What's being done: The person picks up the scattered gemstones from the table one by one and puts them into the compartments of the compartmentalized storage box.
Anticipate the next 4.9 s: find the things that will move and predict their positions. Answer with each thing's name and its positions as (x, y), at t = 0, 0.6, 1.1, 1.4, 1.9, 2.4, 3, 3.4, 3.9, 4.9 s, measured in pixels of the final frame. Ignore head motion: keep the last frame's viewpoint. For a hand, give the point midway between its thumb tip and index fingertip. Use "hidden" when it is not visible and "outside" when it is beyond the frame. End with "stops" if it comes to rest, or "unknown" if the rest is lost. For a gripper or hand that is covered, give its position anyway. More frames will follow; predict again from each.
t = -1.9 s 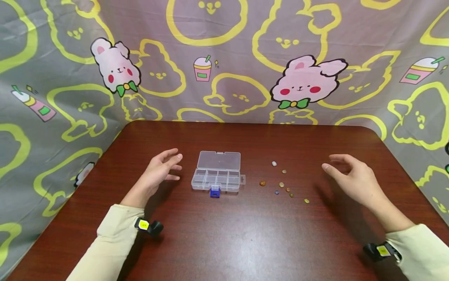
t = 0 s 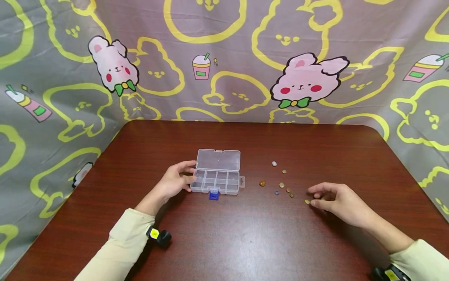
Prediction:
yellow-green gemstone: (307, 201) (307, 201) (307, 201) (307, 202) (306, 202) (308, 203) (307, 202) (302, 199) (290, 195) (273, 189)
right hand: (309, 197) (308, 199) (308, 201) (307, 202) (307, 203) (309, 204) (309, 204) (304, 201) (290, 197) (273, 193)

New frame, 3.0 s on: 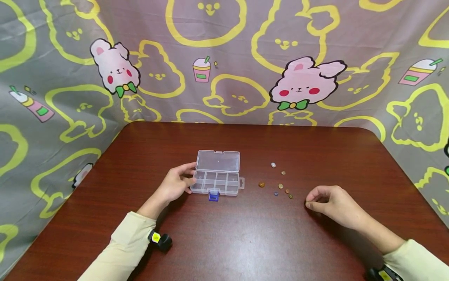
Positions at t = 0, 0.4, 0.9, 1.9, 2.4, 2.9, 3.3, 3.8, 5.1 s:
yellow-green gemstone: (306, 202) (301, 199) (289, 195) (272, 189) (263, 187) (255, 185) (246, 185) (240, 183) (222, 180)
right hand: (307, 204) (302, 202) (289, 197) (272, 193) (263, 191) (256, 188) (248, 188) (240, 186) (221, 182)

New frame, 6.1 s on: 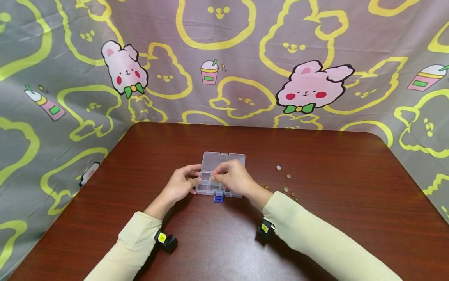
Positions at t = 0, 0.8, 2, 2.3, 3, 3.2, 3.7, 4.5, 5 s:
right hand: (211, 179) (204, 175) (217, 178) (229, 182) (268, 189) (280, 188) (299, 191) (299, 197) (297, 198)

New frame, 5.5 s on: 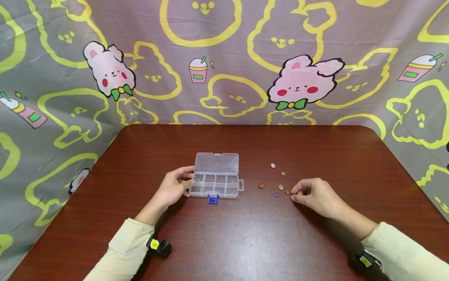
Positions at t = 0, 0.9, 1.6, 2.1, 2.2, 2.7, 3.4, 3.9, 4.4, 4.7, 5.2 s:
small olive-brown gemstone: (291, 195) (287, 195) (267, 190) (253, 186) (250, 185) (240, 183) (230, 179) (222, 179) (214, 176) (209, 177) (206, 177)
right hand: (293, 197) (289, 197) (269, 193) (255, 189) (252, 188) (242, 185) (230, 182) (223, 180) (214, 179) (210, 179) (207, 179)

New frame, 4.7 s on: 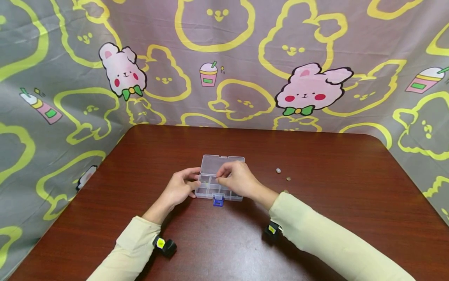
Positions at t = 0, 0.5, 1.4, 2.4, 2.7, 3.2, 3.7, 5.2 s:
right hand: (217, 180) (214, 181) (214, 180) (247, 182) (262, 188) (282, 196) (296, 201) (293, 199)

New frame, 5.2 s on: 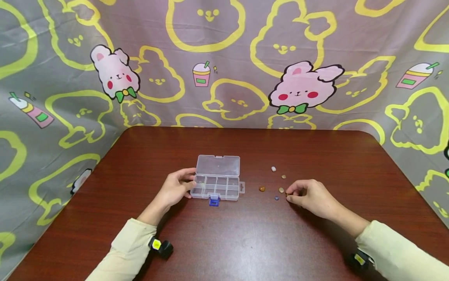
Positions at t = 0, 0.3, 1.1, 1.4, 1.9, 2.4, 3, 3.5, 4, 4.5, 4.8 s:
small orange-tan gemstone: (287, 195) (287, 195) (276, 193) (268, 190) (258, 186) (247, 185) (235, 181) (226, 179) (219, 179) (218, 179) hidden
right hand: (288, 197) (288, 198) (277, 195) (270, 192) (259, 188) (248, 188) (236, 184) (226, 181) (220, 180) stops

